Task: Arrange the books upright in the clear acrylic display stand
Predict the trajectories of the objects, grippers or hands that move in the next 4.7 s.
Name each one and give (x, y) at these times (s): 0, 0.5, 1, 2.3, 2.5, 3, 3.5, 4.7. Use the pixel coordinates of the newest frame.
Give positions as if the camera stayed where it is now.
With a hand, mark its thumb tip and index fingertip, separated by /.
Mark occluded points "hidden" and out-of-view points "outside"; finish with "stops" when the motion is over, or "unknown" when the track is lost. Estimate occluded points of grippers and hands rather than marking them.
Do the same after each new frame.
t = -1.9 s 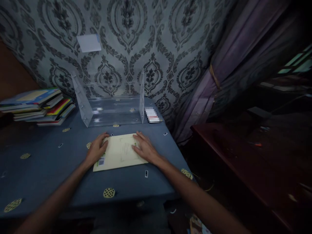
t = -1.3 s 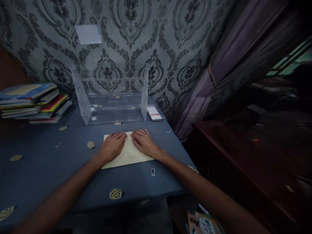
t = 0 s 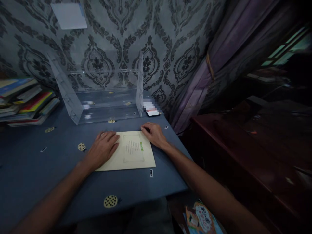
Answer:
cream and green paperback book: (125, 150) (125, 159) (123, 161) (124, 156) (123, 156) (124, 159) (126, 161) (122, 159)
left hand: (117, 142)/(120, 138) (104, 137)/(103, 135) (102, 153)/(103, 150) (99, 152)/(102, 147) (98, 152)/(102, 147) (102, 146)/(106, 144) (103, 144)/(108, 143) (128, 163)/(136, 153)
right hand: (141, 128)/(140, 131) (134, 140)/(132, 142) (130, 146)/(126, 146) (119, 139)/(116, 131) (119, 139)/(117, 131) (118, 143)/(113, 136) (119, 143)/(115, 132) (128, 134)/(123, 132)

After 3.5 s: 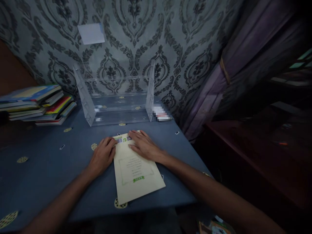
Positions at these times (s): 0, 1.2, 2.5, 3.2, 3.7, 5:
cream and green paperback book: (136, 164) (132, 161) (128, 155) (127, 156) (121, 151) (126, 150)
left hand: (115, 145)/(119, 145) (138, 166)/(146, 157) (143, 191)/(140, 190) (143, 181)/(146, 156) (133, 164)/(136, 151) (147, 152)/(144, 152)
right hand: (129, 145)/(126, 135) (138, 137)/(133, 135) (137, 141)/(133, 133) (145, 135)/(141, 133) (146, 134)/(141, 134) (157, 143)/(151, 142)

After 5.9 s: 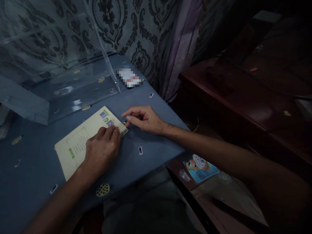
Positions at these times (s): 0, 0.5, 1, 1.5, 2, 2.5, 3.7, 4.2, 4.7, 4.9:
left hand: (117, 133)/(117, 132) (121, 136)/(119, 130) (77, 155)/(79, 141) (93, 174)/(93, 150) (92, 167)/(98, 160) (96, 166)/(101, 160) (101, 165)/(106, 160) (100, 171)/(107, 164) (78, 142)/(76, 131) (79, 135)/(76, 126)
right hand: (126, 118)/(120, 118) (126, 131)/(121, 129) (125, 119)/(120, 122) (119, 111)/(114, 112) (118, 111)/(112, 112) (120, 112)/(111, 113) (105, 147)/(96, 146) (107, 162)/(98, 163) (110, 177)/(108, 172) (111, 178)/(109, 174)

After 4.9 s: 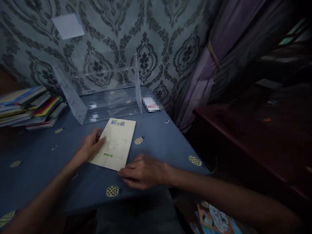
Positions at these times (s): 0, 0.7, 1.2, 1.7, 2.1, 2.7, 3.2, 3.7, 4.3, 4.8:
cream and green paperback book: (114, 142) (127, 141) (127, 127) (115, 144) (111, 152) (113, 151) (114, 150) (113, 148) stops
left hand: (106, 137)/(103, 130) (121, 138)/(117, 134) (111, 125)/(111, 124) (98, 156)/(106, 156) (89, 144)/(94, 141) (102, 136)/(106, 133) (101, 136)/(105, 131) (117, 138)/(125, 132) (125, 185)/(140, 179) (111, 178)/(115, 159)
right hand: (123, 179)/(121, 177) (124, 181)/(119, 179) (123, 165)/(116, 160) (140, 126)/(141, 124) (132, 160)/(133, 153) (114, 146)/(109, 140) (124, 132)/(122, 124) (127, 129)/(122, 125) (128, 130)/(123, 124) (128, 131)/(123, 125)

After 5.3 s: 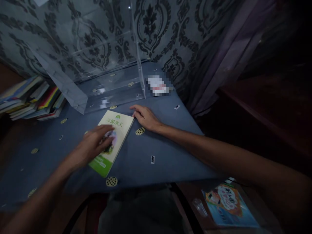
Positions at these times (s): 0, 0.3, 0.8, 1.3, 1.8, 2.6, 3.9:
cream and green paperback book: (110, 139) (105, 140) (104, 141) (103, 141) (105, 139) (104, 136) (101, 138)
left hand: (112, 138)/(114, 130) (132, 128)/(127, 123) (128, 125)/(125, 127) (127, 129)/(126, 128) (91, 171)/(101, 153) (106, 164)/(111, 152) (88, 141)/(93, 136)
right hand: (135, 112)/(127, 110) (134, 112)/(127, 110) (135, 110)/(129, 109) (132, 114)/(126, 114) (130, 127)/(126, 125) (120, 132)/(110, 131) (109, 171)/(111, 172)

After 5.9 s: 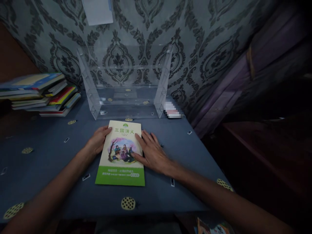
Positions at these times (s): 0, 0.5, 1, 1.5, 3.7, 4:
cream and green paperback book: (122, 150) (123, 147) (127, 143) (129, 139) hidden (117, 134)
left hand: (114, 128)/(115, 126) (109, 123)/(110, 122) (120, 132)/(124, 131) (120, 143)/(129, 135) unknown
right hand: (131, 154)/(135, 135) (134, 143)/(131, 138) (142, 136)/(140, 136) (145, 134)/(141, 133) (156, 143)/(151, 146) (164, 141)/(163, 146)

